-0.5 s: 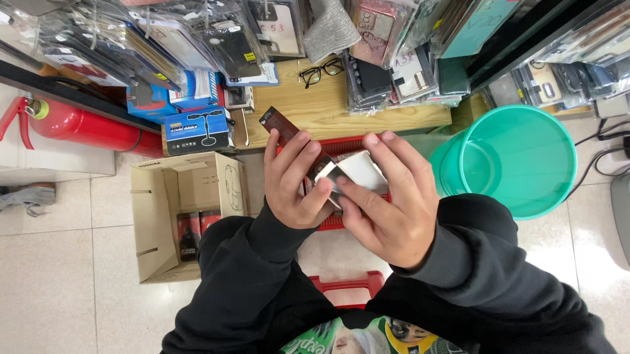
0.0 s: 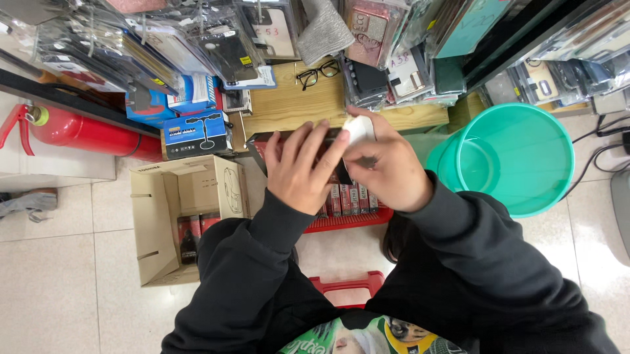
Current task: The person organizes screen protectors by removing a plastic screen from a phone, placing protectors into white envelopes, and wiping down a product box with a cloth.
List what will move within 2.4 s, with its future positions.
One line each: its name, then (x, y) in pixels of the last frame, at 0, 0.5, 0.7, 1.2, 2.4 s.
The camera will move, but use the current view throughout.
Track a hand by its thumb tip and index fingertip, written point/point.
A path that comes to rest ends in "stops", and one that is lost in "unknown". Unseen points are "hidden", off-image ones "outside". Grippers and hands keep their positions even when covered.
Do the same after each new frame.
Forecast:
dark red screen protector box with white flap: (305, 157) (303, 157) (295, 151) (301, 183) hidden
stack of white envelopes with handwriting: (358, 132) (379, 99) (381, 111) (369, 117) (304, 169)
left hand: (323, 163)/(344, 133) (323, 170)/(292, 129) (315, 154)/(283, 134) (315, 173)/(292, 167) (279, 156)/(342, 159)
right hand: (353, 161)/(344, 166) (433, 85)/(434, 88) (432, 83)/(431, 86) (404, 90)/(406, 93) (306, 205)/(308, 206)

